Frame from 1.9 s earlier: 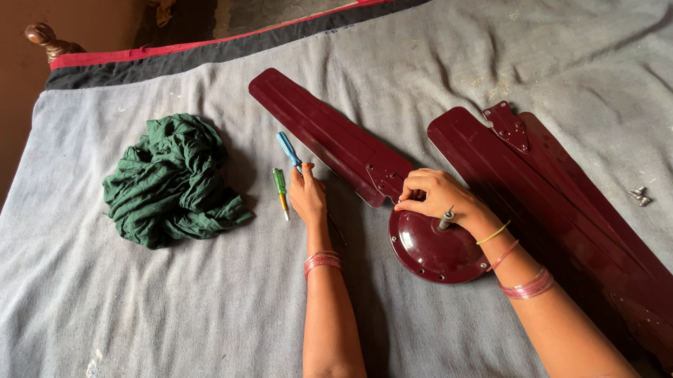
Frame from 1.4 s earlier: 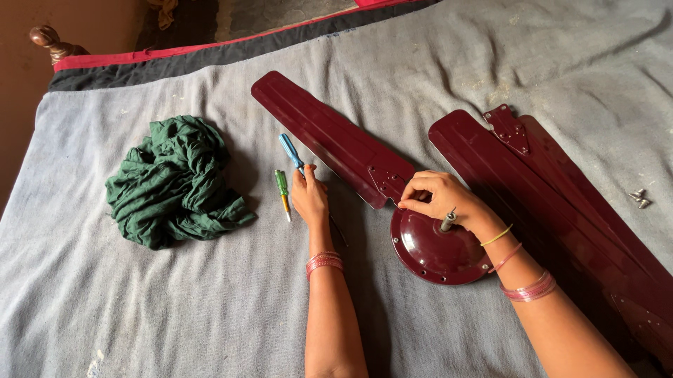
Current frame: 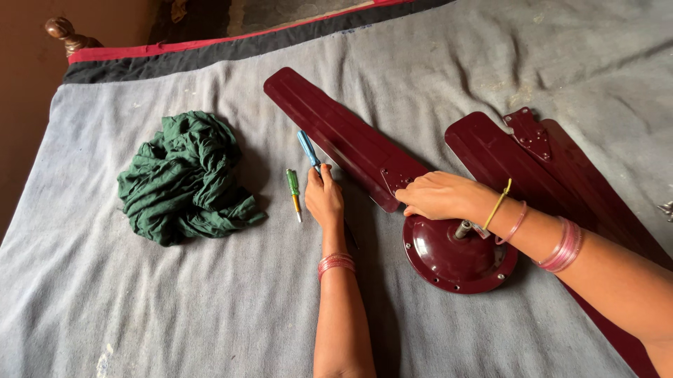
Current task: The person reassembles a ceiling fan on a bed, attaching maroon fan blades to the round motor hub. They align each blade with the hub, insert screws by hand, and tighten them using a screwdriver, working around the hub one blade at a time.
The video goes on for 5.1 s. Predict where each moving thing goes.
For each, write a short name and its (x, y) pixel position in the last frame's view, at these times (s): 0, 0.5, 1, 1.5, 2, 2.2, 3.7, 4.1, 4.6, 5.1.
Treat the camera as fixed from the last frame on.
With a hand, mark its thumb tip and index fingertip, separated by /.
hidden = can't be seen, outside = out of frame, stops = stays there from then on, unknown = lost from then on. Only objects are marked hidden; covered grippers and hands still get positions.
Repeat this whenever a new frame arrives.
blue-handled screwdriver: (319, 170) (317, 167) (304, 161) (335, 128) (344, 140) (349, 141) (366, 135) (364, 134) (362, 136) (358, 135)
left hand: (323, 164)/(330, 170) (321, 160)/(329, 166) (293, 139)/(308, 131) (349, 134)/(348, 111) (357, 138)/(363, 126) (359, 137)/(367, 146) (373, 138)/(371, 116) (371, 137)/(369, 115) (369, 137)/(367, 116) (366, 138)/(363, 115)
right hand: (406, 214)/(418, 201) (415, 210)/(427, 205) (403, 207)/(423, 198) (408, 197)/(410, 199) (414, 205)/(416, 204) (415, 203)/(416, 202) (413, 196)/(414, 197) (398, 193)/(411, 203) (415, 199)/(417, 201) (406, 194)/(417, 203)

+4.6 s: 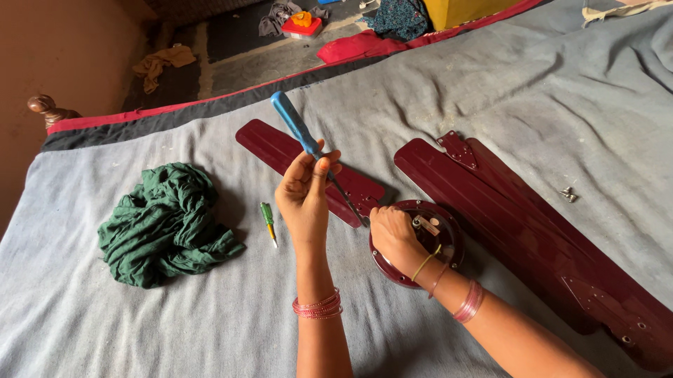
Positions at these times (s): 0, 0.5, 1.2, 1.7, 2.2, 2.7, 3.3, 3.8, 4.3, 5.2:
blue-handled screwdriver: (319, 159) (316, 158) (310, 157) (309, 155) (292, 171) (328, 157) (349, 162) (347, 161) (360, 163) (362, 178)
small silver screw: hidden hidden hidden hidden hidden (388, 252) (433, 222) (433, 222) (431, 224) hidden
left hand: (323, 158)/(321, 143) (321, 159)/(318, 143) (311, 157)/(317, 145) (302, 156)/(310, 145) (297, 161)/(300, 150) (332, 161)/(330, 148) (351, 160)/(354, 148) (350, 160)/(353, 148) (365, 165)/(365, 159) (377, 169)/(362, 150)
right hand: (377, 216)/(379, 218) (368, 212)/(380, 219) (369, 214)/(377, 219) (373, 213)/(376, 217) (372, 211)/(377, 216) (382, 253)/(387, 246) (438, 229)/(440, 226) (435, 227)/(437, 225) (435, 221)/(435, 216) (367, 196)/(359, 186)

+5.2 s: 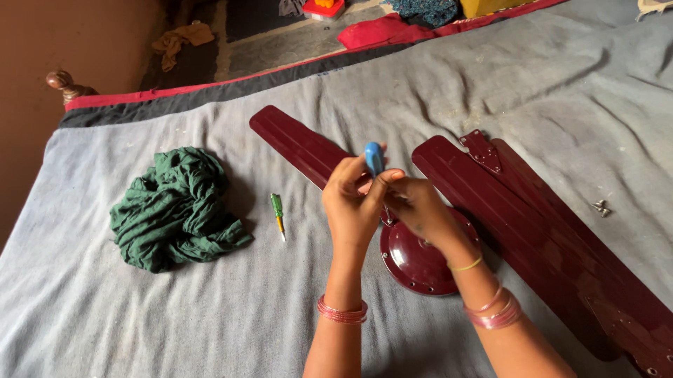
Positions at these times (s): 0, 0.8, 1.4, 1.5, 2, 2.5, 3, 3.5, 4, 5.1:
blue-handled screwdriver: (377, 178) (384, 171) (383, 175) (385, 176) (387, 175) (398, 171) (371, 182) (363, 175) (368, 164) (380, 176)
left hand: (395, 171)/(380, 149) (382, 162)/(377, 141) (395, 163)/(378, 137) (384, 161)/(372, 141) (380, 171)/(377, 141) (396, 178)/(397, 145) (355, 179)/(359, 145) (358, 183)/(367, 156) (363, 172)/(366, 141) (390, 216)/(390, 210)
right hand: (382, 197)/(374, 185) (386, 189)/(392, 180) (387, 190)/(392, 176) (386, 193)/(385, 176) (388, 191)/(388, 184) (388, 187)/(401, 188) (370, 199)/(359, 166) (381, 163)/(350, 175) (369, 157)/(360, 158) (352, 168)/(340, 118)

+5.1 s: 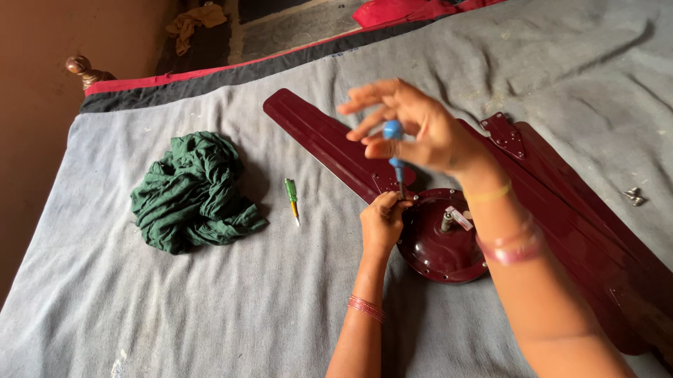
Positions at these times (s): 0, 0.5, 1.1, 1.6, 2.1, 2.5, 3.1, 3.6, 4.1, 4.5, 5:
blue-handled screwdriver: (396, 162) (410, 171) (386, 190) (370, 202) (303, 179) (291, 190) (292, 197) (294, 196) (299, 193) (303, 189) (267, 193)
round maroon fan motor hub: (446, 236) (446, 236) (446, 236) (446, 236) (446, 236) (445, 235) (436, 224) stops
maroon fan blade: (336, 146) (336, 146) (336, 146) (336, 146) (336, 146) (349, 152) (393, 108) (389, 115) stops
maroon fan blade: (563, 231) (563, 231) (563, 231) (563, 231) (563, 231) (563, 231) (563, 231) (563, 231) (563, 231) (563, 231) (577, 244)
left hand: (405, 202)/(405, 197) (402, 207)/(408, 196) (398, 205)/(398, 200) (411, 212)/(412, 201) (337, 194)/(346, 197) (322, 199)/(334, 201) (319, 200)/(331, 199) (323, 199)/(334, 198) (327, 197)/(338, 195) (330, 194)/(341, 193) (295, 193)/(307, 187)
right hand: (368, 154)/(357, 102) (429, 119)/(397, 146) (405, 90)/(392, 91) (374, 226)/(372, 194) (465, 252)/(491, 202) (428, 226)/(442, 189) (455, 197)/(451, 184) (422, 181)/(428, 180) (409, 186)/(416, 184) (478, 192)/(512, 162) (502, 213)/(548, 172)

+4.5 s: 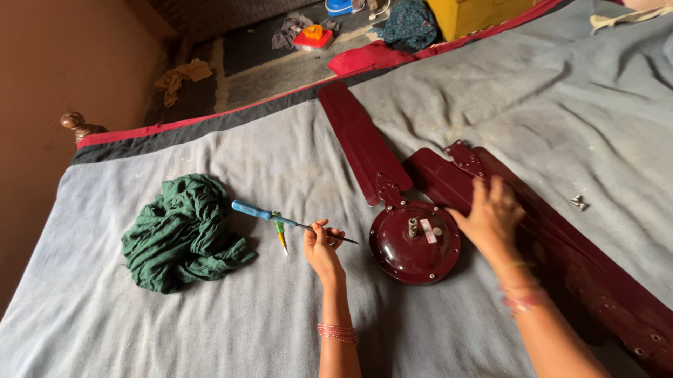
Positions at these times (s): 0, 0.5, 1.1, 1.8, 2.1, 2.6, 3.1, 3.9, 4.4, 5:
blue-handled screwdriver: (289, 222) (255, 227) (126, 303) (61, 332) (192, 244) (310, 227) (317, 224) (342, 229) (344, 234) (346, 237)
maroon fan blade: (364, 145) (364, 145) (364, 145) (364, 145) (364, 145) (363, 142) (381, 134) stops
maroon fan blade: (531, 250) (541, 249) (443, 196) (302, 336) (284, 351) (299, 346) (297, 346) (276, 359) (275, 360) (297, 335)
left hand: (315, 224)/(326, 222) (281, 224)/(293, 219) (205, 283)/(212, 270) (140, 352)/(185, 311) (234, 261)/(254, 254) (328, 241)/(330, 249) (332, 241)/(333, 251) (341, 258)/(330, 260) (341, 262)/(330, 270) (340, 268)/(330, 273)
right hand: (450, 211)/(476, 182) (475, 229)/(509, 188) (464, 197)/(470, 166) (277, 357)/(276, 336) (312, 324)/(299, 303) (405, 243)/(410, 196) (401, 237)/(416, 202) (419, 245)/(421, 206) (451, 213)/(458, 191) (578, 211)/(591, 208)

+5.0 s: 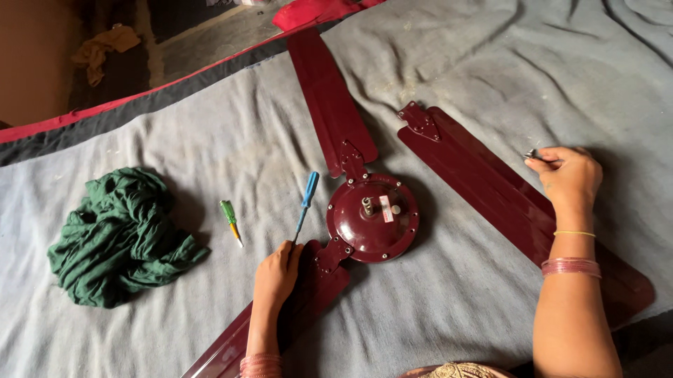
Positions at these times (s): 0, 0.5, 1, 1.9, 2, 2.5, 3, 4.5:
blue-handled screwdriver: (304, 213) (306, 212) (308, 213) (275, 200) (254, 203) (262, 219) (278, 212) (269, 247)
maroon fan blade: (263, 321) (244, 346) (245, 347) (239, 348) stops
small silver screw: (530, 154) (446, 196) (349, 245) (347, 245) (347, 246) (346, 244) (345, 242) (341, 240)
left hand: (301, 246)/(292, 252) (303, 245)/(295, 249) (306, 243)/(297, 249) (283, 230)/(289, 234) (269, 228)/(281, 226) (290, 231)/(301, 227) (303, 229)/(312, 233) (313, 242)/(313, 226)
right hand: (531, 160)/(543, 156) (454, 165)/(454, 168) (358, 245)/(351, 239) (348, 248)/(350, 243) (347, 248)/(355, 246) (343, 250)/(354, 244) (347, 247)/(348, 243) (335, 247)/(355, 240)

